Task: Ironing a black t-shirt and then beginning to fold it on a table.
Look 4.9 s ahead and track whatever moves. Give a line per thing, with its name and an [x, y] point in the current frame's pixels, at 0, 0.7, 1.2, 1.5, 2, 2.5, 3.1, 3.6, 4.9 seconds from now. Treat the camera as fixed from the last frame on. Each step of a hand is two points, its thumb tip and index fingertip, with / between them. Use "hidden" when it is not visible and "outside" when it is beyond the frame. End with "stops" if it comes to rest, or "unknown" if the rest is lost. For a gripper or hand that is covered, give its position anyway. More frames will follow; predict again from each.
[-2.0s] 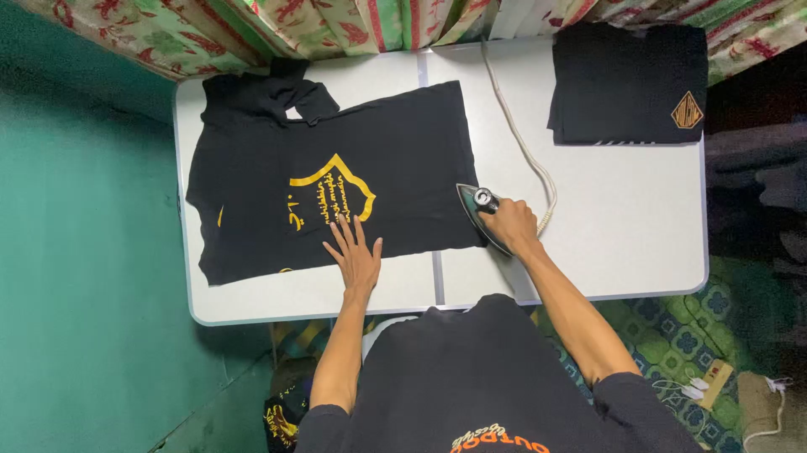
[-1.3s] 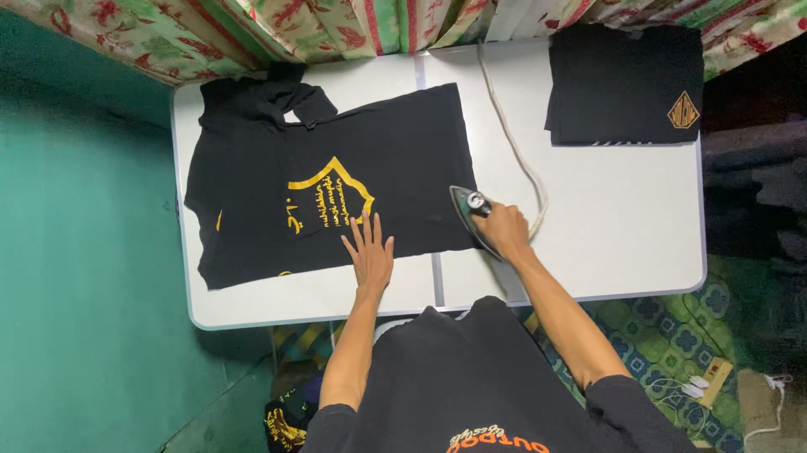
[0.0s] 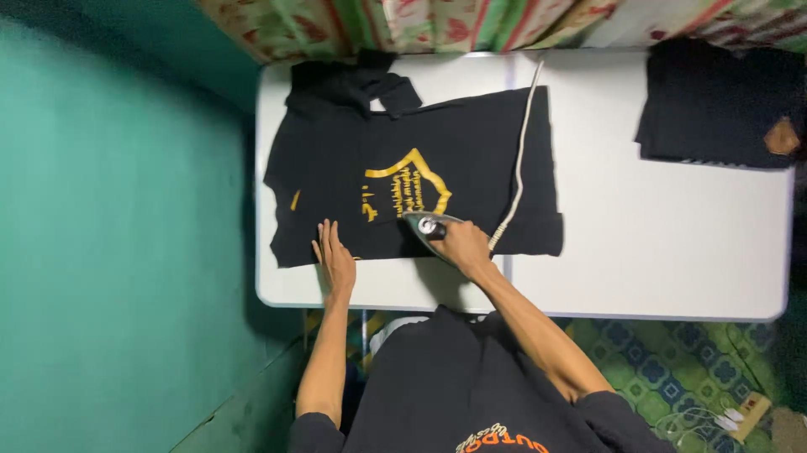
corded clothes iron: [439, 233] [454, 230] [380, 234] [392, 230] [416, 225] [401, 236] [382, 236] [462, 231] [505, 232]
left hand: [338, 245]/[336, 221] [330, 241]/[317, 217] [328, 235]/[321, 213] [345, 238]/[319, 212] [348, 232]/[318, 213] [345, 227]/[318, 212] [338, 229]/[326, 213] [318, 237]/[300, 215] [346, 238]/[337, 217]
right hand: [432, 242]/[446, 233] [447, 237]/[464, 228] [375, 246]/[391, 237] [385, 243]/[401, 233] [409, 236]/[423, 228] [394, 246]/[407, 238] [376, 247]/[390, 236] [453, 233]/[471, 230] [495, 230]/[513, 231]

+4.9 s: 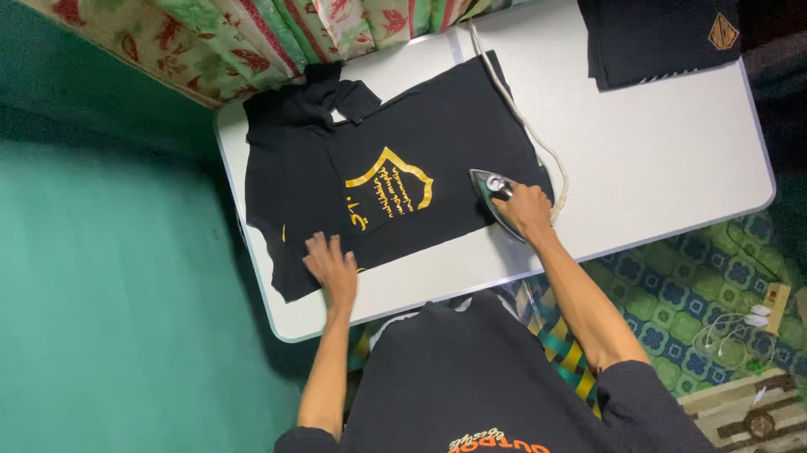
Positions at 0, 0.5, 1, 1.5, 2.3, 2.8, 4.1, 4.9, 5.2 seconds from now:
corded clothes iron: [502, 199] [514, 184] [541, 175] [531, 176] [573, 156] [521, 191] [545, 173] [554, 170] [508, 200]
left hand: [350, 253]/[335, 235] [433, 235]/[413, 208] [434, 231]/[416, 204] [507, 211]/[484, 182] [526, 205]/[525, 179] [449, 222]/[426, 204] [424, 242]/[400, 226] [463, 227]/[436, 206] [461, 227]/[434, 208]
right hand: [492, 199]/[509, 195] [505, 186]/[520, 179] [537, 175]/[554, 169] [528, 178]/[536, 172] [569, 154]/[577, 157] [519, 203]/[525, 192] [544, 181]/[549, 173] [552, 176]/[558, 172] [505, 209]/[511, 202]

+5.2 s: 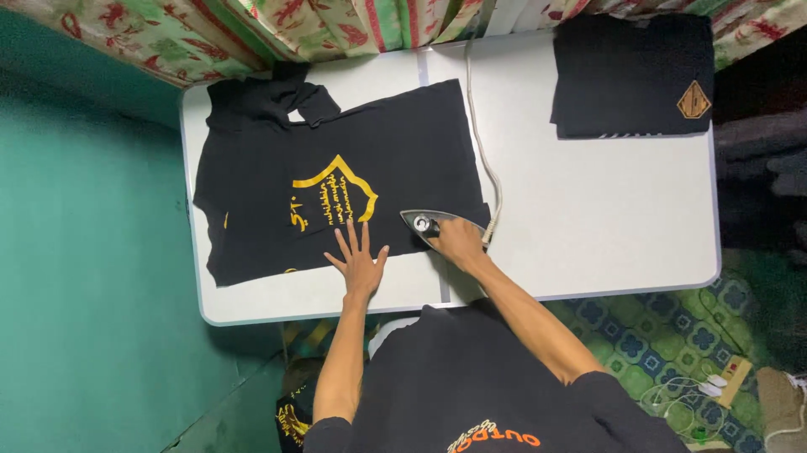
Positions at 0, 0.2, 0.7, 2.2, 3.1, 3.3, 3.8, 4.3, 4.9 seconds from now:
corded clothes iron: [435, 229] [455, 222] [470, 200] [412, 190] [373, 188] [409, 164] [453, 118] [410, 132] [416, 108]
left hand: [387, 247]/[366, 223] [387, 247]/[365, 223] [371, 248]/[355, 224] [364, 226]/[348, 202] [369, 223]/[335, 201] [368, 221]/[334, 199] [358, 204]/[336, 186] [370, 190]/[352, 167] [343, 160]/[342, 142]
right hand: [429, 237]/[440, 231] [452, 233]/[462, 222] [466, 206]/[478, 201] [405, 197]/[423, 189] [366, 201]/[378, 188] [398, 175]/[416, 167] [447, 124]/[462, 123] [402, 144]/[421, 137] [411, 119]/[424, 108]

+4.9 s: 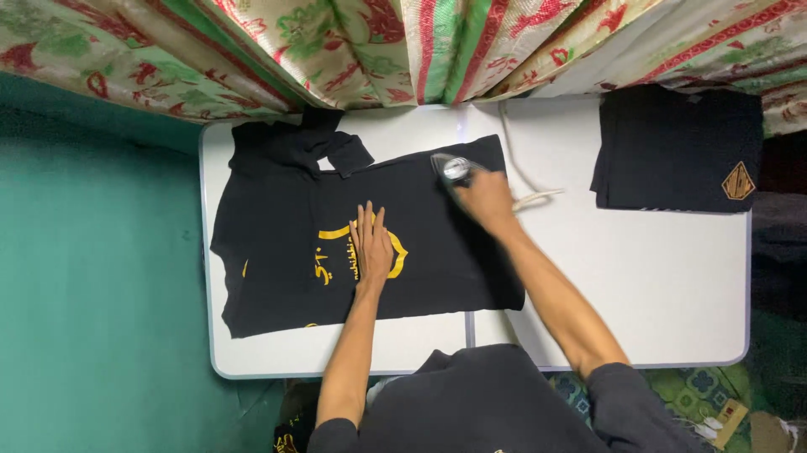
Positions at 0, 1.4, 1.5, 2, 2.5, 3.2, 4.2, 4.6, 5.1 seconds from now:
corded clothes iron: [463, 180] [462, 228] [481, 224] [441, 241] [444, 253] [463, 255] [495, 287] [369, 309] [439, 300]
left hand: [383, 227]/[383, 208] [404, 253]/[396, 226] [390, 253]/[382, 227] [364, 284]/[351, 262] [371, 290]/[349, 268] [370, 318]/[357, 297] [360, 321]/[348, 294] [326, 322]/[313, 297] [328, 323]/[314, 297]
right hand: [458, 191]/[470, 179] [455, 235]/[470, 230] [476, 228]/[490, 224] [435, 254]/[447, 243] [436, 268]/[456, 256] [455, 269]/[469, 257] [489, 289]/[504, 282] [366, 324]/[375, 308] [434, 304]/[451, 299]

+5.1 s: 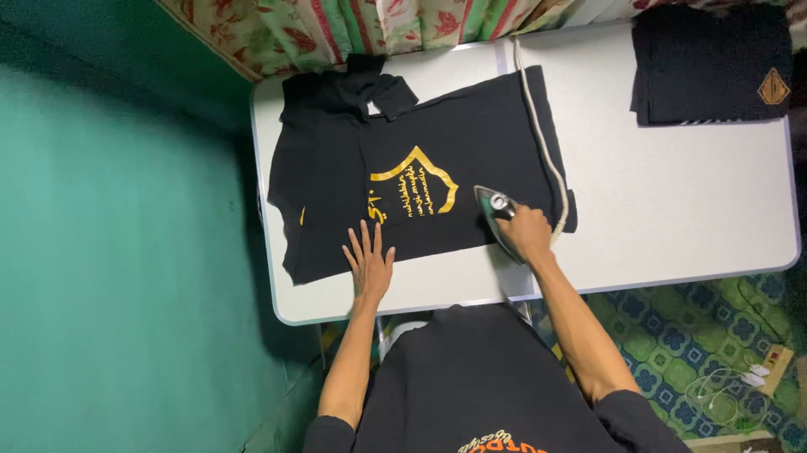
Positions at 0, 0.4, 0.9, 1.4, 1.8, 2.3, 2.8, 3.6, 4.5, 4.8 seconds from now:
corded clothes iron: [503, 218] [470, 227] [564, 204] [536, 206] [594, 194] [575, 216] [632, 197] [651, 198] stops
left hand: [393, 249]/[378, 223] [438, 242]/[429, 213] [444, 238]/[431, 208] [480, 233]/[467, 204] [473, 231]/[461, 205] [507, 243]/[490, 216] [498, 247]/[482, 223] [588, 220]/[589, 218] [590, 221]/[597, 221] [588, 221]/[598, 220]
right hand: [499, 221]/[515, 217] [463, 235]/[476, 229] [558, 197]/[578, 204] [529, 210]/[541, 208] [593, 189]/[603, 192] [576, 219]/[579, 220] [634, 193]/[640, 199] [650, 195]/[656, 200] stops

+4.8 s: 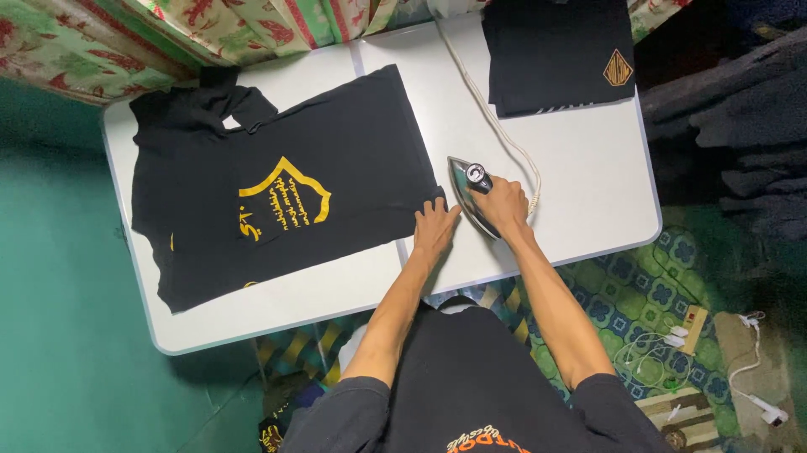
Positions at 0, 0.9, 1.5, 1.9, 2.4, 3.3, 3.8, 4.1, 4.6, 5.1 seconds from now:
corded clothes iron: [475, 191] [425, 210] [423, 215] [415, 197] [270, 264] [312, 234] [370, 220] [413, 204] [392, 209] [406, 202]
left hand: [445, 218]/[451, 217] [326, 246]/[329, 230] [314, 256]/[290, 238] [275, 285]/[252, 268] [206, 282]/[195, 266] [233, 269]/[212, 247] [215, 272]/[187, 254] [217, 272]/[191, 254] [298, 255]/[291, 237] [330, 258]/[312, 230]
right hand: [471, 188]/[483, 196] [422, 217]/[432, 210] [422, 222]/[435, 214] [411, 204]/[425, 196] [275, 269]/[284, 263] [303, 240]/[322, 233] [360, 220]/[381, 214] [406, 200]/[426, 201] [390, 213]/[405, 205] [405, 202]/[420, 199]

